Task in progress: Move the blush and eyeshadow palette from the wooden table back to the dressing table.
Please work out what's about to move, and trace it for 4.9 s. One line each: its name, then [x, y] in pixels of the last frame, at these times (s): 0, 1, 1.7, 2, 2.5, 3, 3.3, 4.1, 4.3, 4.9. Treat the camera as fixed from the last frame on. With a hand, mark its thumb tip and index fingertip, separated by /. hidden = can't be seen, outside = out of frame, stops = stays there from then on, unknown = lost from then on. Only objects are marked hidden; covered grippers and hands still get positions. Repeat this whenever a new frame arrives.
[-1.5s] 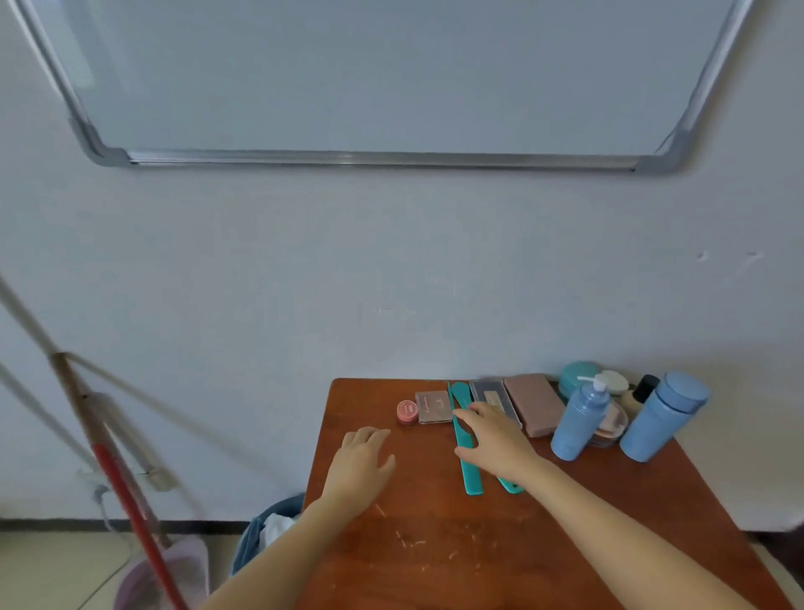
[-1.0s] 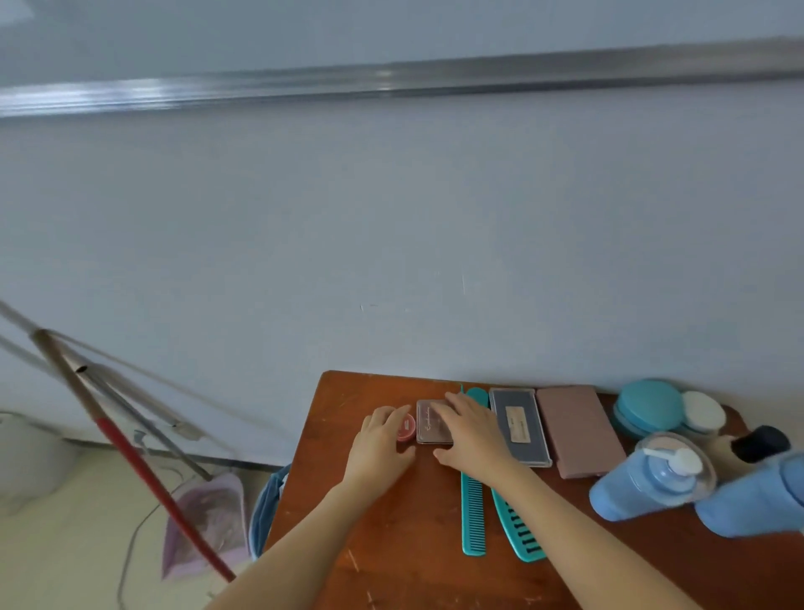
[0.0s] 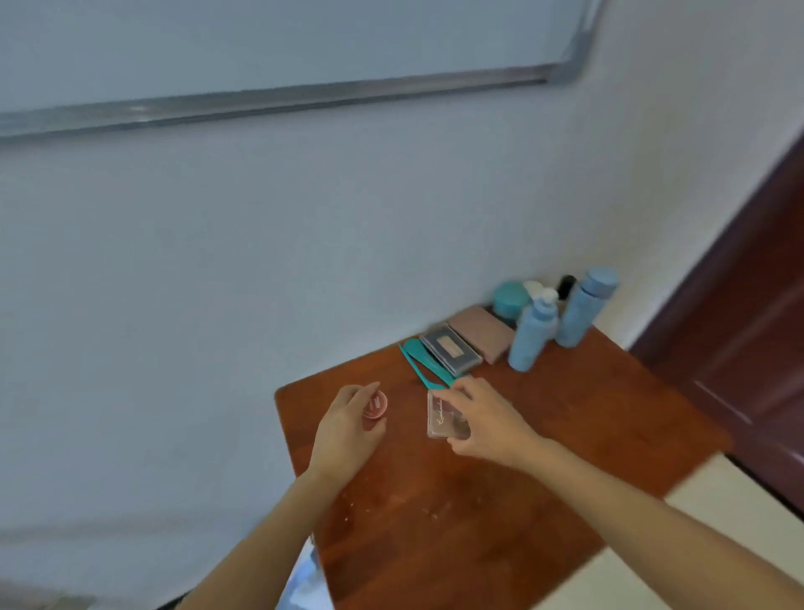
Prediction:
small round pink blush pot: [376, 405] hidden hidden hidden hidden outside outside outside outside outside
small square clear eyeshadow palette: [446, 415] hidden hidden hidden hidden hidden hidden outside outside hidden

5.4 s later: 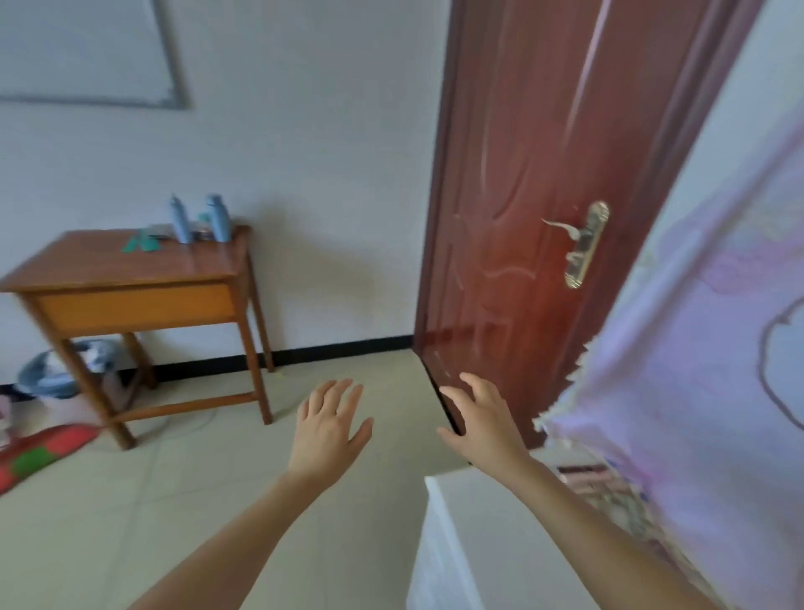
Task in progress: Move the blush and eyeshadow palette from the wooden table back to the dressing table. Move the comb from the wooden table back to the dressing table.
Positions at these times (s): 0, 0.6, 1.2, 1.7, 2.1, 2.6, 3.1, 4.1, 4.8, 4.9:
teal rat-tail comb: [132, 243] [132, 243] [132, 243] [132, 243] [132, 243] [132, 243] [132, 243] [110, 247] [105, 248] [102, 247]
teal wide-tooth comb: [147, 241] [147, 241] [147, 241] [147, 241] [147, 241] [147, 241] [147, 241] [132, 240] stops
left hand: [371, 415]/[357, 388] outside outside outside outside [65, 234]/[67, 231] [129, 245]/[124, 241] [99, 257]/[95, 258] stops
right hand: [436, 423]/[441, 382] [36, 341]/[47, 306] outside [70, 215]/[73, 199] [72, 203]/[79, 192] [116, 239]/[126, 232] [136, 245]/[147, 240] [124, 249]/[137, 238] stops

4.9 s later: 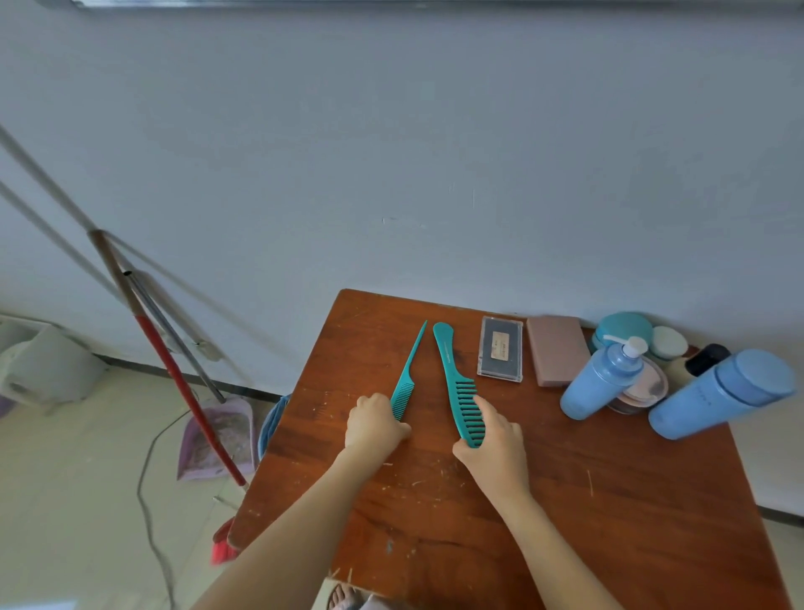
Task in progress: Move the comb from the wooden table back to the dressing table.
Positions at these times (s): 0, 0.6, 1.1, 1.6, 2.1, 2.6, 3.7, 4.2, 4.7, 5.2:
teal rat-tail comb: [406, 379] [397, 379] [417, 454] outside hidden hidden hidden hidden hidden hidden
teal wide-tooth comb: [459, 385] [460, 418] [452, 532] hidden hidden hidden hidden hidden hidden hidden
left hand: [407, 420]/[384, 403] [386, 426]/[380, 408] [387, 504]/[396, 470] outside unknown
right hand: [454, 433]/[475, 388] [457, 478]/[506, 430] [439, 589]/[498, 589] unknown

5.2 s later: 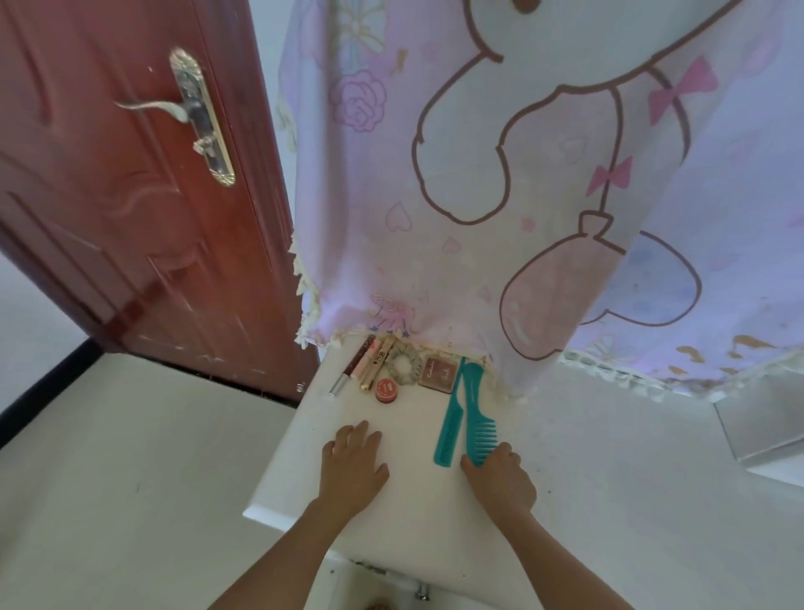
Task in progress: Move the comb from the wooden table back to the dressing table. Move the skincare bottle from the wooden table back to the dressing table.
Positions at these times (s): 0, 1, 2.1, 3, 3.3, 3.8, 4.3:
left hand: [385, 457]/[377, 425] [172, 549]/[123, 519] unknown
right hand: [468, 452]/[493, 457] [275, 504]/[259, 460] unknown

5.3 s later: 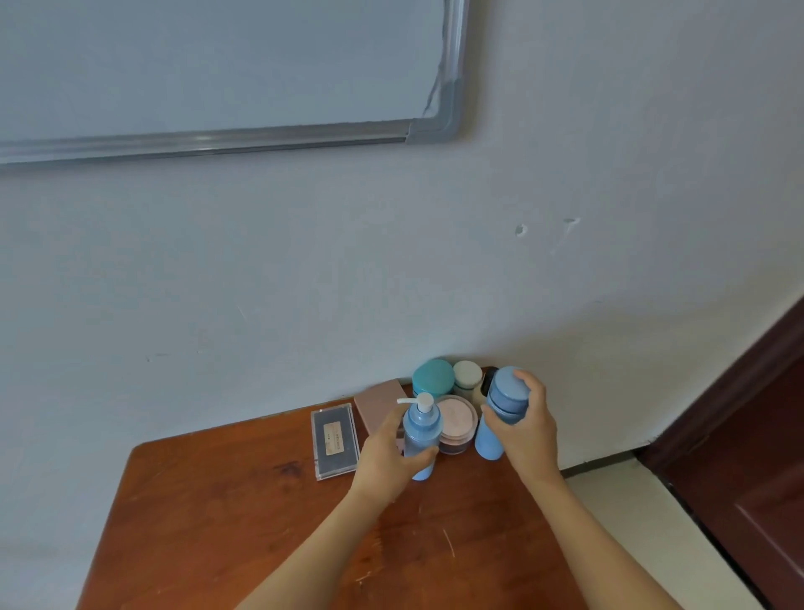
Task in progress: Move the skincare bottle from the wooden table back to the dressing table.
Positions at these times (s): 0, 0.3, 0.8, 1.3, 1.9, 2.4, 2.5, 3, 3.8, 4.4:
blue pump bottle: [421, 436] [421, 436] [398, 476] outside hidden hidden hidden hidden hidden hidden
blue bottle with wide cap: [501, 413] [499, 416] [550, 513] outside hidden hidden hidden hidden hidden hidden
left hand: [436, 446]/[413, 402] [438, 447]/[414, 403] [418, 485]/[404, 438] outside unknown
right hand: [479, 409]/[510, 373] [479, 413]/[511, 374] [515, 499]/[579, 451] outside unknown

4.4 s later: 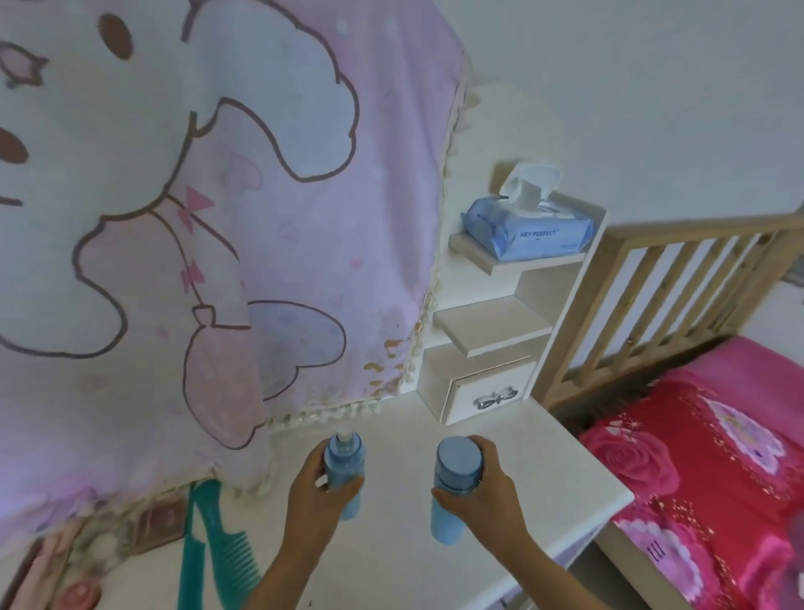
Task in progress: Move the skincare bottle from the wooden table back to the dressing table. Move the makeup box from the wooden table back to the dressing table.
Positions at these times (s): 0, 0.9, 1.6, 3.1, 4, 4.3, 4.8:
blue pump bottle: [344, 473] [367, 386] [360, 388] hidden hidden hidden hidden
blue bottle with wide cap: [454, 488] [416, 388] [406, 372] hidden hidden hidden hidden
left hand: [360, 478]/[344, 438] [380, 393]/[366, 369] [374, 393]/[351, 378] unknown
right hand: [429, 493]/[459, 442] [398, 395]/[419, 365] [392, 381]/[407, 355] unknown

